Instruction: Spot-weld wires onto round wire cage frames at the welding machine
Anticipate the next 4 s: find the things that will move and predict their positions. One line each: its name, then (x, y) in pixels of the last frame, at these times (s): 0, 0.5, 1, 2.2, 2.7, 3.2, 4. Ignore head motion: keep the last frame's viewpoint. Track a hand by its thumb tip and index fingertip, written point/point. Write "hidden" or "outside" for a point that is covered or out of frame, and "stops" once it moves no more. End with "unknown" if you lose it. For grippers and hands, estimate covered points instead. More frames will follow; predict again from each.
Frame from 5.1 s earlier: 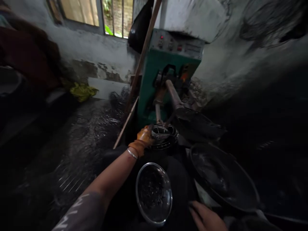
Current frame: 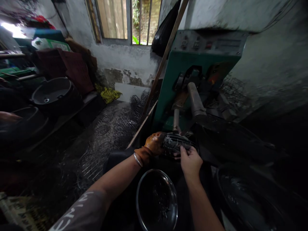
round wire cage frame: (177, 145) (178, 145) (179, 145) (176, 144) (176, 145) (181, 150) (178, 150)
short wire pieces: (186, 147) (186, 146) (184, 145) (184, 147) (191, 149) (209, 147) (198, 140)
right hand: (180, 144)/(181, 146) (179, 143)/(182, 146) (180, 143)/(180, 145) (176, 144)/(179, 149) (183, 146)/(186, 149) (204, 148)/(210, 148) (192, 141)/(194, 142)

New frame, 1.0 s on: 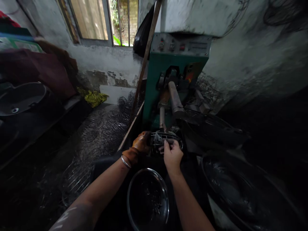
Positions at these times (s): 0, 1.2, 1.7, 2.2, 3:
short wire pieces: (169, 141) (169, 143) (175, 144) (190, 140) (180, 135)
right hand: (165, 139)/(166, 142) (162, 141)/(165, 145) (168, 142)/(171, 144) (186, 141)/(191, 141) (174, 136)/(177, 137)

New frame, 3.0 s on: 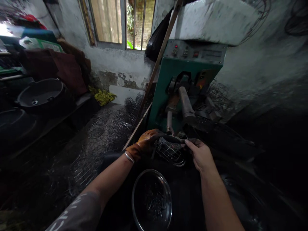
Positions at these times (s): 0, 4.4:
round wire cage frame: (171, 150) (201, 184)
short wire pieces: (189, 139) (236, 168)
right hand: (183, 140)/(185, 141) (243, 172)/(247, 174)

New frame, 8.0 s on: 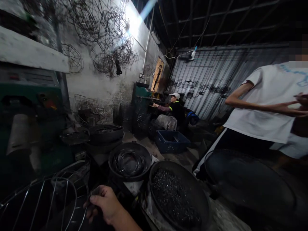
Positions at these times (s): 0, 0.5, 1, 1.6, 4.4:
round wire cage frame: hidden hidden (38, 193) (40, 196) (22, 177)
short wire pieces: (92, 194) (97, 192) (98, 191) (86, 202) (48, 179)
right hand: (90, 200)/(90, 199) (97, 194)/(97, 194) (94, 194)/(99, 194) (82, 205)/(90, 201) (37, 185)/(45, 185)

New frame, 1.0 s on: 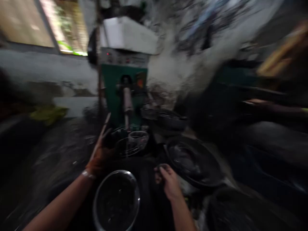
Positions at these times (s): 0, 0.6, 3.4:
round wire cage frame: (128, 141) (127, 142) (122, 127)
short wire pieces: (160, 167) (149, 167) (131, 135)
left hand: (123, 140)/(117, 128) (116, 147)/(113, 134) (111, 128)/(109, 131)
right hand: (159, 168)/(159, 168) (148, 167)/(150, 167) (127, 136)/(129, 137)

